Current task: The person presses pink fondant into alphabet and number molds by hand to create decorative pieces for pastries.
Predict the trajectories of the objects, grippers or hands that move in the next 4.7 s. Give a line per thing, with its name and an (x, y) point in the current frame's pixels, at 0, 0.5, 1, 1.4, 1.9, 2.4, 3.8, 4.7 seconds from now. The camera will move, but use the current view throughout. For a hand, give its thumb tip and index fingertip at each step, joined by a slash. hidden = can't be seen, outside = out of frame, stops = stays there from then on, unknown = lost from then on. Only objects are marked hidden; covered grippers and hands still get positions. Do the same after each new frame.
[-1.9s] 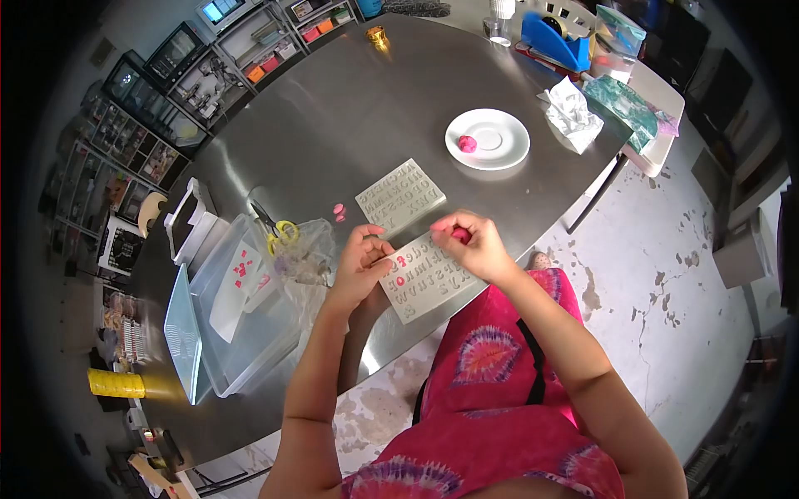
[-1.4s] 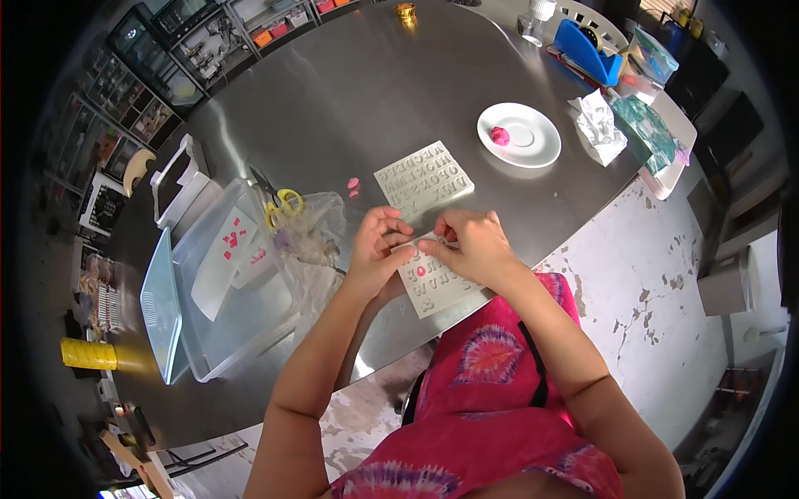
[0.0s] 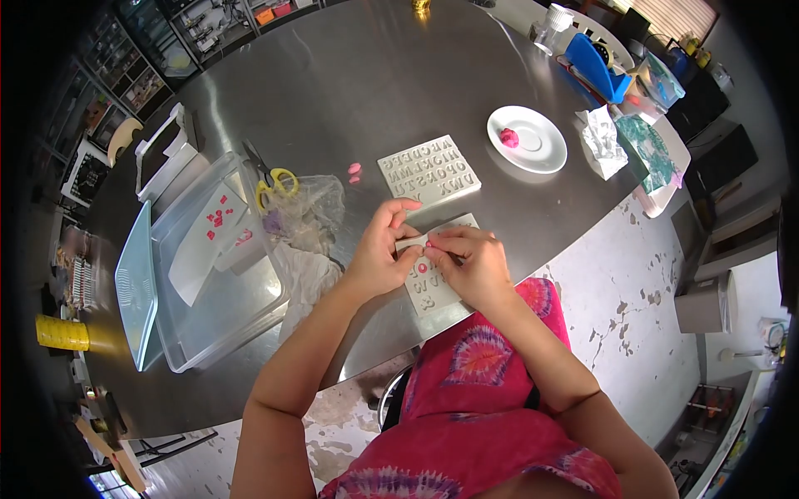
pink fondant lump: (459, 258) (465, 253) (474, 242) (469, 240) hidden hidden hidden hidden
pink fondant letter g: (428, 246) (431, 246) (440, 238) (432, 232) (432, 230) (434, 231) (189, 267) (194, 264)
left hand: (418, 252)/(417, 204) (418, 247)/(416, 209) (437, 251)/(432, 238) (430, 246)/(425, 234) stops
right hand: (429, 254)/(432, 242) (433, 250)/(436, 240) (433, 246)/(440, 239) (428, 244)/(440, 230) (440, 224)/(434, 226) (440, 223)/(437, 226) (186, 262)/(189, 260) (190, 259)/(195, 266)

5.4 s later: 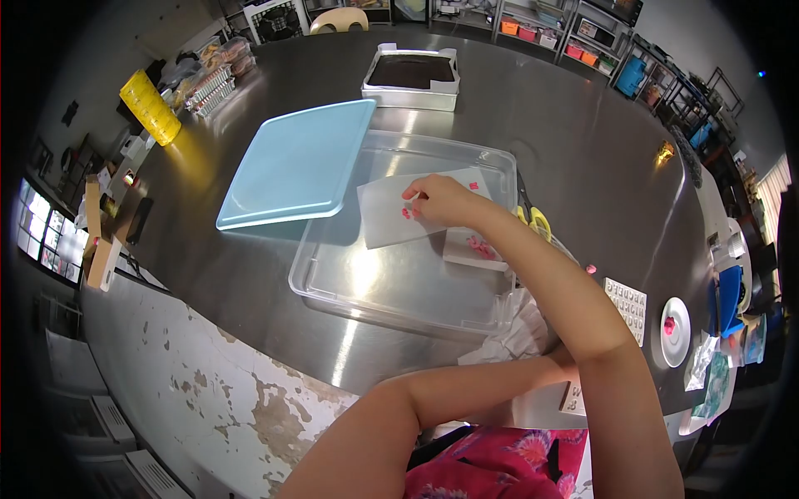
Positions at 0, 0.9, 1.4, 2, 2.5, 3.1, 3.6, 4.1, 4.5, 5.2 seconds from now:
pink fondant lump: hidden (614, 392) (597, 386) (615, 395) (614, 396) (612, 394) (616, 395) (627, 393) (631, 392) (639, 390)
pink fondant letter o: (593, 381) (593, 381) (593, 381) (593, 381) (593, 381) (593, 381) (599, 381) (612, 378) (620, 369) (619, 368)
left hand: (606, 338)/(613, 321) (601, 341)/(610, 340) (592, 355)/(605, 352) (590, 375)/(625, 335) (588, 373)/(621, 332) (592, 376)/(628, 329) (592, 375)/(626, 329) (597, 372)/(624, 349) (612, 378)/(617, 368) (615, 371)/(615, 364)
right hand: (415, 205)/(407, 200) (603, 381)/(606, 379) (594, 378)/(597, 378) (593, 397)/(606, 385) (593, 393)/(608, 382) (592, 393)/(603, 379) (600, 389)/(605, 379) (614, 384)/(615, 377) (628, 375)/(620, 368) (628, 376)/(626, 368)

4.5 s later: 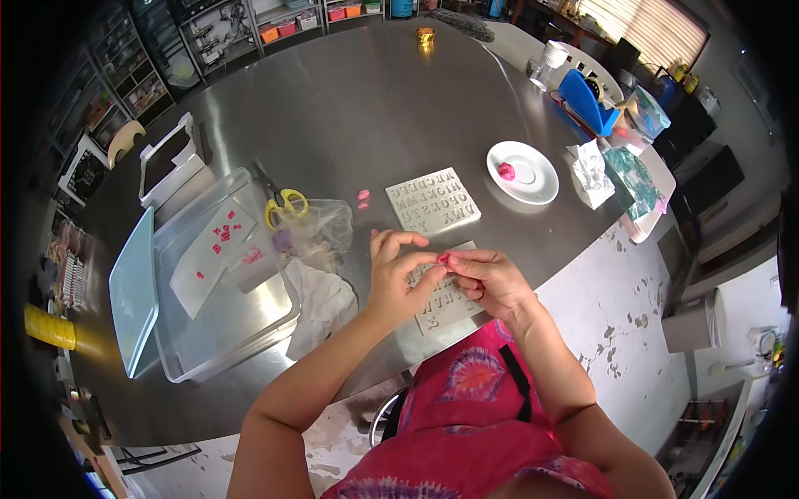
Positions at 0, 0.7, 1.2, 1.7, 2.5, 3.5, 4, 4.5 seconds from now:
pink fondant lump: (479, 269) (486, 261) (451, 227) hidden hidden hidden (197, 230) (451, 256)
pink fondant letter o: (443, 258) (441, 258) (297, 275) (199, 284) (198, 286) (203, 281) stops
left hand: (441, 273)/(436, 261) (437, 265)/(433, 258) (432, 260)/(429, 248) (422, 253)/(419, 251) (399, 264)/(398, 260) (423, 272)/(421, 265) (451, 271)/(450, 262) (433, 260)/(420, 224)
right hand: (452, 259)/(443, 258) (453, 260)/(450, 252) (414, 241)/(417, 234) (192, 287)/(194, 281) (195, 279)/(190, 285) (202, 284)/(200, 283) (180, 226)/(180, 227) (444, 255)/(435, 243)

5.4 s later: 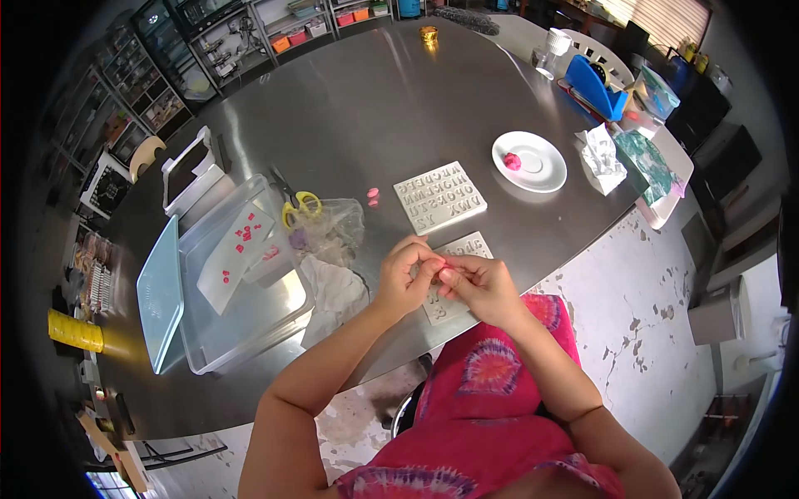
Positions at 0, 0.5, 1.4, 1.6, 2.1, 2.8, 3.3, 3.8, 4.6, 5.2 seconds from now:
pink fondant lump: (447, 269) (446, 267) (446, 275) (442, 277) (442, 268) (442, 258) (435, 247) (457, 241) (493, 246) (516, 249)
left hand: (443, 261)/(436, 263) (446, 269)/(447, 257) (443, 263)/(444, 262) (440, 262)/(441, 261) (440, 269)/(448, 262) (439, 257)/(439, 249) (433, 250)/(432, 241) (434, 249)/(433, 240) (437, 251)/(438, 238) (437, 253)/(442, 239)
right hand: (442, 274)/(433, 259) (449, 263)/(442, 273) (442, 265)/(427, 276) (443, 260)/(430, 273) (441, 270)/(438, 270) (444, 249)/(445, 256) (436, 251)/(437, 256) (439, 242)/(437, 244) (470, 207)/(472, 211) (496, 243)/(499, 244)

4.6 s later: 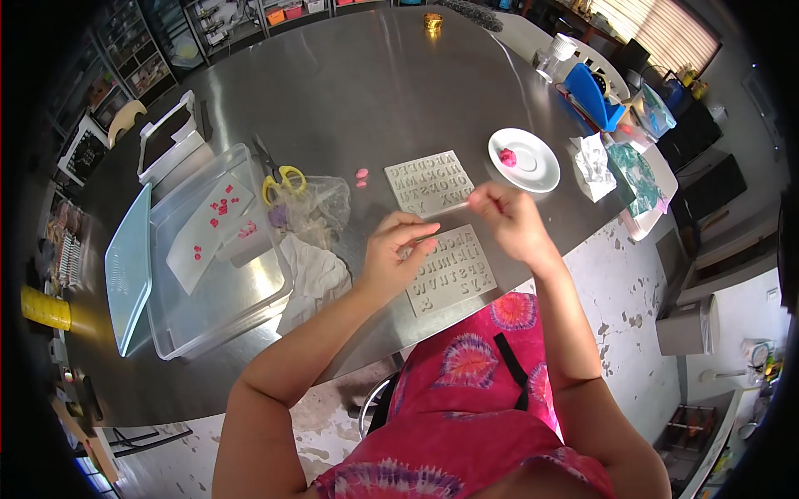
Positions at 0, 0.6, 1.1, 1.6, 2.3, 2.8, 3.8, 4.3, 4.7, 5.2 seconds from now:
pink fondant lump: (488, 241) (509, 246) (494, 252) (496, 257) (497, 257) (495, 263) (493, 265) (489, 264) (489, 257) (489, 248)
left hand: (430, 241)/(433, 227) (429, 242)/(435, 229) (448, 262)/(459, 254) (472, 243)/(482, 225) (470, 244)/(480, 226) (467, 240)/(479, 219) (468, 246)/(484, 213) (466, 247)/(481, 213) (469, 248)/(485, 209) (466, 250)/(478, 207)
right hand: (471, 199)/(470, 202) (489, 238)/(491, 239) (482, 251)/(485, 244) (485, 258)/(486, 249) (479, 257)/(485, 254) (481, 260)/(485, 254) (482, 263)/(485, 253) (483, 258)/(482, 252) (490, 257)/(489, 254) (494, 241)/(489, 238)

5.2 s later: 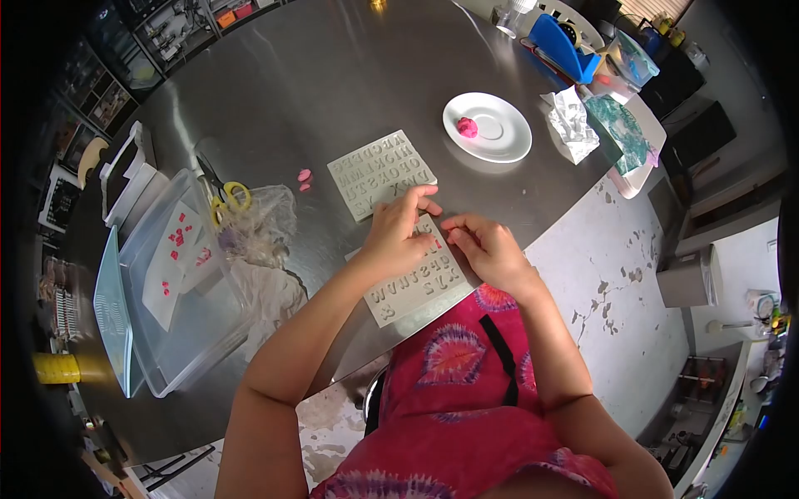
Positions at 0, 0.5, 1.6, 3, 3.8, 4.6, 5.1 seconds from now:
pink fondant lump: (451, 240) (460, 239) (465, 236) (464, 230) (449, 248) (463, 226) (462, 232)
left hand: (427, 243)/(434, 192) (428, 247)/(434, 191) (405, 227)/(410, 172) (437, 220)/(436, 215) (429, 214)/(431, 205) (437, 223)/(438, 219) (441, 229)/(439, 223)
right hand: (455, 231)/(450, 227) (439, 245)/(448, 235) (444, 239)/(450, 237) (447, 230)/(445, 225) (444, 244)/(445, 241) stops

